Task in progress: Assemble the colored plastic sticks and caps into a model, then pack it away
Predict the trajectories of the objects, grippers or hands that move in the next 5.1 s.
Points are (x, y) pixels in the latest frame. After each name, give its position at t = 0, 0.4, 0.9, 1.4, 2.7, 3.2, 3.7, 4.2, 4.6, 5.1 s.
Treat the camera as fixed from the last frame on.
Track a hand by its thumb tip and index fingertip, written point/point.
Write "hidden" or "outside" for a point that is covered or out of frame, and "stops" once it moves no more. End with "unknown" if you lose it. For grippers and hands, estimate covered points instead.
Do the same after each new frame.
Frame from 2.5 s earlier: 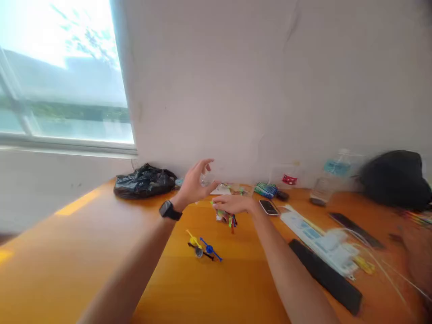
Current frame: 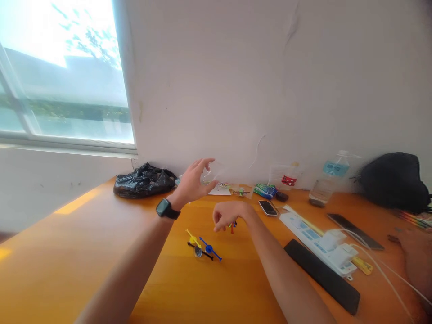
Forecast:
blue stick-and-cap assembly: (209, 248) (210, 241) (237, 168) (220, 175) hidden (204, 177) (206, 181) (215, 186) (211, 183) hidden
yellow stick-and-cap assembly: (193, 240) (193, 240) (193, 240) (193, 240) hidden (211, 215) (230, 167) (216, 178) (207, 185) (205, 181)
left hand: (216, 182)/(217, 162) (214, 179)/(214, 159) (212, 174)/(210, 153) (223, 185)/(228, 163) (217, 180)/(220, 160) (215, 177)/(218, 156) (218, 179)/(220, 158) (225, 185)/(228, 165) (219, 182)/(222, 163) (215, 178)/(217, 161)

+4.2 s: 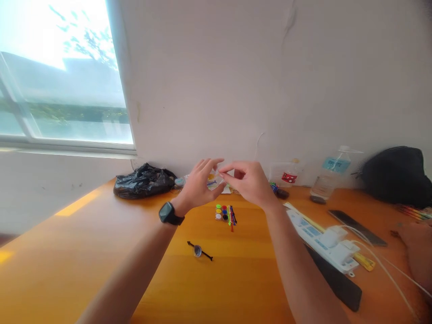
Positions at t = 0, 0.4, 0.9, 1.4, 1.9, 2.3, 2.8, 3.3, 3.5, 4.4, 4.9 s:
yellow stick-and-cap assembly: (213, 176) (205, 184) (203, 180) (203, 179) (204, 181) (204, 182) (205, 181) (202, 181) (203, 179) hidden hidden
black stick-and-cap assembly: (198, 250) (198, 250) (198, 252) (210, 262) (207, 263) (200, 271) (188, 260) (209, 207) (222, 182) (233, 157) (225, 163)
small clear plastic bag: (213, 179) (210, 177) (206, 173) (207, 172) (209, 174) (209, 175) (210, 174) (207, 173) (208, 172) (211, 175) (210, 175)
left hand: (223, 183)/(226, 163) (217, 180)/(220, 161) (213, 177)/(214, 159) (213, 175)/(215, 158) (215, 177)/(217, 160) (215, 177)/(218, 160) (216, 177)/(218, 160) (214, 175)/(216, 157) (215, 176)/(216, 157) (220, 181)/(222, 162) (219, 180)/(223, 162)
right hand: (222, 174)/(219, 176) (220, 174)/(219, 181) (189, 255)/(186, 247) (203, 270)/(204, 258) (217, 270)/(214, 255) (211, 277)/(199, 265) (190, 279)/(191, 262) (210, 210)/(211, 206) (220, 187)/(222, 187) (233, 160)/(240, 140) (225, 167)/(228, 151)

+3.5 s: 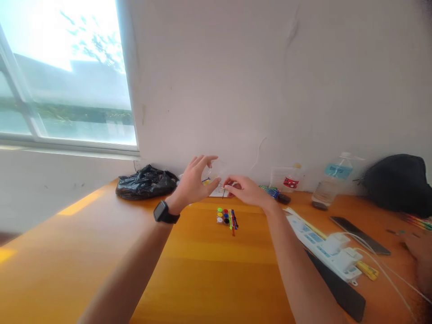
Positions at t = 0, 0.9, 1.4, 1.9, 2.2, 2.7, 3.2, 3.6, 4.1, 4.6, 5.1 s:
green stick-and-cap assembly: hidden hidden hidden hidden hidden hidden (204, 187) (209, 185) (221, 180) (231, 190) (241, 185)
blue stick-and-cap assembly: hidden hidden hidden hidden hidden hidden hidden (206, 187) (217, 184) (230, 196) (237, 193)
yellow stick-and-cap assembly: (206, 182) hidden hidden hidden hidden hidden hidden hidden (222, 178) (226, 186) (237, 180)
black stick-and-cap assembly: (225, 185) (239, 161) (229, 166) (222, 172) (218, 178) (209, 183) (204, 181) (201, 180) (214, 177) (221, 193) (230, 186)
small clear plastic bag: (211, 175) (213, 178) (213, 178) (215, 180) (215, 181) (212, 181) (206, 183) (207, 184) (216, 182) (228, 188) (237, 183)
left hand: (218, 179)/(219, 160) (222, 184)/(225, 166) (222, 183)/(226, 166) (224, 185)/(229, 171) (224, 186)/(229, 169) (224, 185)/(227, 166) (200, 164)/(210, 158) (205, 164)/(206, 155) (198, 157)/(199, 153) (208, 160)/(209, 157) (226, 185)/(224, 182)
right hand: (223, 190)/(224, 190) (237, 164)/(245, 145) (229, 171)/(233, 155) (229, 172)/(223, 173) (229, 172)/(225, 174) (223, 176)/(217, 174) (215, 186)/(212, 180) (220, 181)/(220, 180) (225, 172)/(225, 173) (227, 171)/(229, 179) (247, 155)/(246, 168)

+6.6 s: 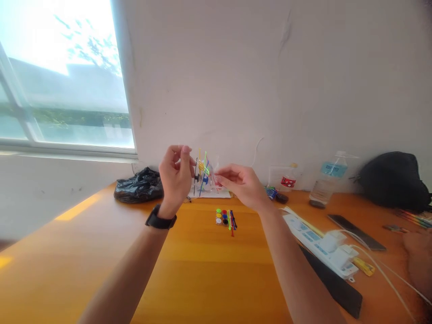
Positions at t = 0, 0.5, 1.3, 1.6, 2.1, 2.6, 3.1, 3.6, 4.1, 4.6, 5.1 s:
green stick-and-cap assembly: (207, 169) (210, 171) (228, 189) (223, 191) (225, 198) (223, 197) (222, 193) (224, 197) (222, 193) (223, 192) (220, 190)
blue stick-and-cap assembly: (205, 180) (210, 181) (230, 197) (221, 200) (225, 208) (221, 203) (220, 202) (222, 205) (221, 202) (222, 198) (218, 199)
yellow stick-and-cap assembly: (202, 166) (204, 168) (222, 183) (217, 183) (221, 191) (220, 189) (218, 187) (219, 189) (218, 187) (217, 186) (215, 185)
black stick-and-cap assembly: (196, 177) (200, 179) (219, 196) (211, 197) (213, 205) (213, 200) (211, 197) (214, 200) (211, 199) (215, 196) (210, 195)
small clear plastic bag: (204, 173) (206, 175) (225, 185) (221, 192) (223, 200) (221, 192) (220, 190) (223, 193) (221, 191) (222, 189) (218, 189)
left hand: (189, 146)/(191, 153) (193, 148)/(193, 158) (216, 164)/(211, 163) (211, 162)/(209, 161) (212, 168)/(212, 169) (214, 168)/(212, 168) (212, 170)/(212, 165) (213, 171)/(215, 168) (207, 165)/(212, 168) (213, 174)/(211, 175) (212, 174)/(211, 176)
right hand: (218, 177)/(217, 175) (221, 167)/(216, 172) (230, 161)/(233, 166) (232, 161)/(237, 157) (236, 165)/(235, 170) (236, 165)/(234, 168) (233, 165)/(232, 166) (233, 166)/(232, 166) (239, 168)/(232, 170) (229, 171)/(226, 171) (228, 172)/(227, 171)

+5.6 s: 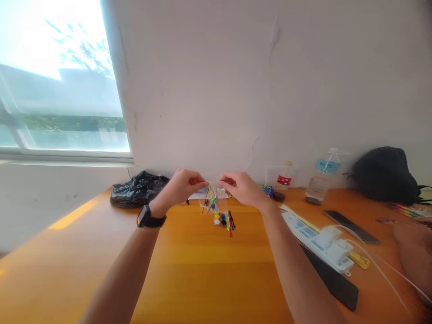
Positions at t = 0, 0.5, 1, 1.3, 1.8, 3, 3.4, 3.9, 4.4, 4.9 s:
green stick-and-cap assembly: (213, 201) (210, 199) (209, 209) (214, 204) hidden hidden hidden hidden hidden hidden
blue stick-and-cap assembly: (212, 206) (208, 204) (206, 215) (210, 207) hidden hidden hidden hidden hidden hidden
yellow stick-and-cap assembly: (210, 194) (206, 198) (205, 205) (210, 200) hidden hidden hidden hidden hidden hidden
small clear plastic bag: (213, 200) (209, 197) (207, 208) (212, 203) (216, 192) stops
red plastic stick: (230, 229) (230, 229) (230, 229) (230, 229) (230, 229) (225, 235) (227, 246) (227, 247) (231, 242) (229, 235)
bunch of colored plastic sticks: (229, 221) (229, 221) (229, 221) (229, 221) (229, 221) (225, 225) (223, 230) stops
green plastic cap: (216, 212) (216, 212) (216, 212) (216, 212) (216, 212) hidden (206, 227) hidden hidden hidden
blue plastic cap: (223, 218) (223, 218) (223, 218) (223, 218) (223, 218) hidden (213, 236) stops
black plastic cap: (223, 222) (223, 222) (223, 222) (223, 222) (223, 222) (220, 226) (220, 241) stops
left hand: (211, 183)/(206, 187) (211, 187)/(207, 189) (209, 191)/(204, 192) (205, 187)/(203, 190) (204, 202)/(205, 201) (219, 218)/(219, 218) (214, 228)/(213, 230) (215, 229)/(217, 231) stops
right hand: (221, 182)/(220, 188) (220, 189)/(218, 189) (217, 193)/(213, 195) (218, 189)/(219, 190) (228, 200)/(232, 204) (220, 217)/(220, 217) (227, 226)/(221, 225) (225, 233)/(220, 236) (228, 228)/(224, 232) (225, 229)/(227, 231)

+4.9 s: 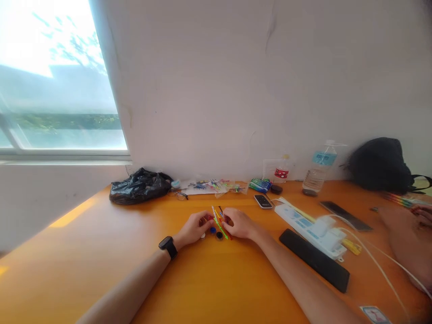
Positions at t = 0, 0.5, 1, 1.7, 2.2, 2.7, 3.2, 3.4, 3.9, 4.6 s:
red plastic cap: hidden (210, 218) (210, 219) (209, 214) (209, 216) (210, 218) (210, 217) (210, 216) (211, 215) (207, 208)
red plastic stick: (226, 226) (224, 219) (222, 211) (212, 213) (211, 216) (207, 222) (207, 221) (208, 219) (211, 213) (206, 209)
left hand: (215, 221)/(216, 221) (214, 220)/(215, 219) (215, 219)/(215, 216) (216, 220)/(215, 216) (215, 219)/(215, 216) (211, 221)/(213, 218) (211, 221)/(214, 219) (210, 220)/(213, 219) (211, 215)/(213, 215) (208, 207)/(208, 207)
right hand: (224, 222)/(226, 224) (222, 217)/(226, 222) (221, 213)/(221, 209) (216, 214)/(211, 208) (214, 217)/(213, 219) (216, 215)/(214, 219) (215, 216)/(213, 216) (216, 216)/(213, 216) (220, 211)/(216, 215) (230, 197)/(235, 223)

